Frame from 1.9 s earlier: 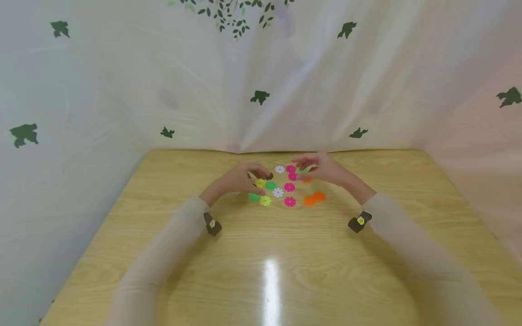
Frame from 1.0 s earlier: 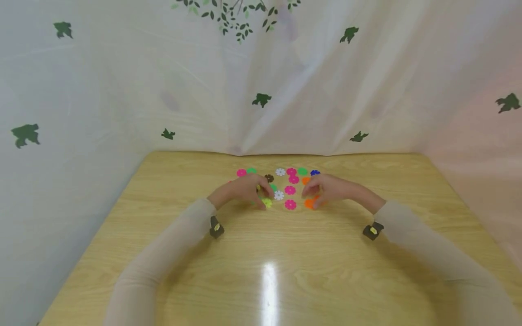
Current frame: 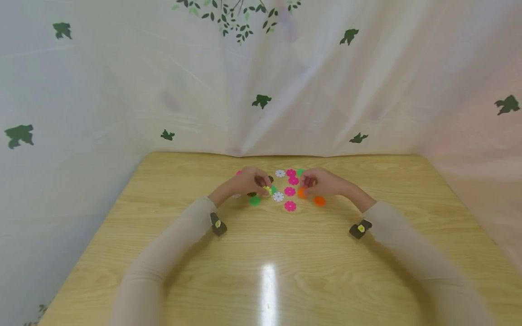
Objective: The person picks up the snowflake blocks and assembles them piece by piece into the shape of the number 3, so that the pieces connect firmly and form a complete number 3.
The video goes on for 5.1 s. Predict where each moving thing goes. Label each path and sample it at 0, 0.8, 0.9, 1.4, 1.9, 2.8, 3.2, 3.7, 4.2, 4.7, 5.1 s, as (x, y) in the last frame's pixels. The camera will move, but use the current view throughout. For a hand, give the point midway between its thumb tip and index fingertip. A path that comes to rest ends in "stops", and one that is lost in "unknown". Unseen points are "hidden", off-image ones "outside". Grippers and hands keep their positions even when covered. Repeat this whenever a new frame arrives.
yellow snowflake block: (268, 190) (269, 155) (271, 155) stops
orange snowflake block: (302, 193) (292, 159) (291, 157) (288, 157) (287, 156) (286, 157) stops
orange snowflake block: (320, 201) (320, 201) (320, 201) (320, 201) (320, 201) (320, 201) (320, 201) (320, 201) (320, 201) (318, 201) (302, 196)
left hand: (270, 192) (268, 154) (270, 155) stops
right hand: (304, 191) (293, 159) (292, 157) (292, 157) (289, 157) (286, 159) (284, 159) (297, 173) (319, 201) (320, 202) (308, 196)

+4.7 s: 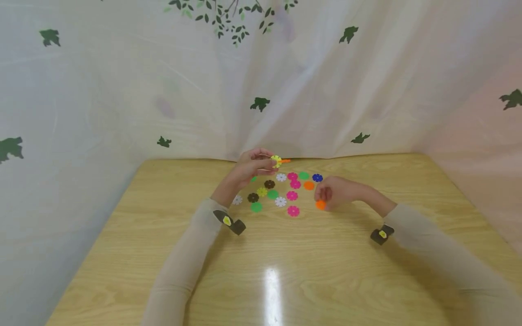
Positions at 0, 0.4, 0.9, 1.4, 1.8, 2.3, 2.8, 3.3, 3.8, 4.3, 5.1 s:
yellow snowflake block: (277, 161) (275, 160) (275, 160) (274, 161) (274, 161) (274, 162) (276, 162) (273, 160) (274, 161) (273, 161) (271, 146)
orange snowflake block: (286, 161) (284, 162) (285, 161) (284, 161) (283, 160) (283, 162) (285, 163) (282, 160) (283, 162) (282, 162) (277, 154)
orange snowflake block: (321, 205) (305, 200) (306, 199) (299, 155) (293, 157) (294, 158) (295, 161) (293, 157) (291, 159) (290, 160) (282, 161)
right hand: (323, 205) (310, 199) (306, 199) (298, 155) (296, 156) (295, 156) (296, 159) (294, 156) (293, 157) (291, 158) (287, 160)

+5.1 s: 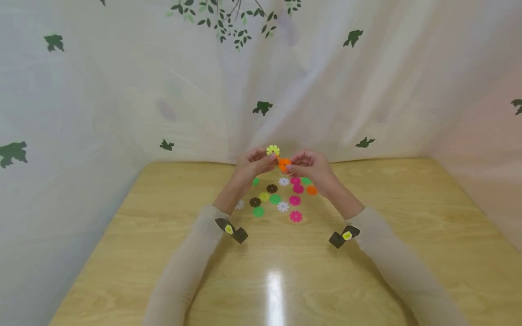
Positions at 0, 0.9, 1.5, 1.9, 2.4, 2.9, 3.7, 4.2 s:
orange snowflake block: (279, 158) (277, 162) (278, 163) (276, 163) (269, 161) (263, 161) hidden hidden
orange snowflake block: (285, 166) (280, 170) (279, 171) (278, 171) (269, 170) (261, 170) stops
right hand: (289, 165) (285, 171) (285, 172) (283, 173) (286, 181) (293, 206) (289, 213) (292, 215)

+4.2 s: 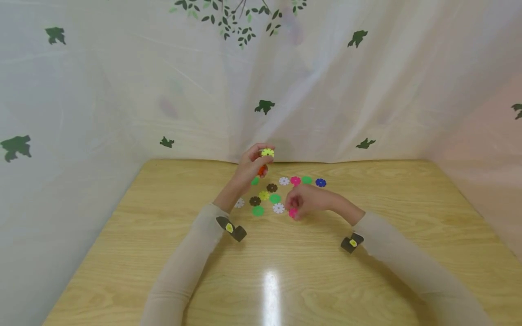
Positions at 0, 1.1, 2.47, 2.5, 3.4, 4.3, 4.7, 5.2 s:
pink snowflake block: (294, 213) (287, 160) (287, 160) (287, 160) (280, 157) stops
left hand: (274, 152) (278, 156) (283, 158) (283, 158) (276, 154) stops
right hand: (292, 215) (289, 161) (287, 161) (288, 161) (292, 159) (295, 197) (296, 200) (294, 187)

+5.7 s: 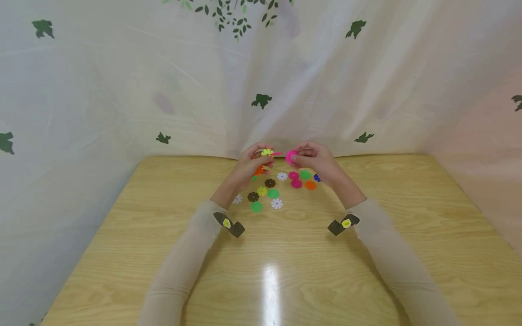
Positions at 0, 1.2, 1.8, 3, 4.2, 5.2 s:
yellow snowflake block: (267, 153) (269, 155) (268, 154) (268, 158) (263, 165) (262, 168)
orange snowflake block: (260, 171) (263, 174) (261, 172) (263, 178) (259, 178) (258, 182)
pink snowflake block: (291, 158) (288, 155) (287, 156) (286, 155) (274, 149) (271, 152)
right hand: (293, 155) (292, 154) (291, 154) (290, 152) (288, 180) (282, 204)

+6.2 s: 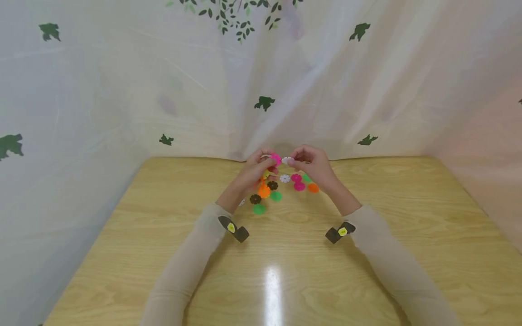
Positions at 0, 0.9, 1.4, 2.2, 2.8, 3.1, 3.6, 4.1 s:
orange snowflake block: (313, 188) (313, 188) (313, 188) (313, 188) (313, 186) (311, 187) (299, 162) (295, 163)
right hand: (290, 161) (290, 163) (289, 162) (307, 175) (315, 188) (314, 187) (301, 158) (299, 162)

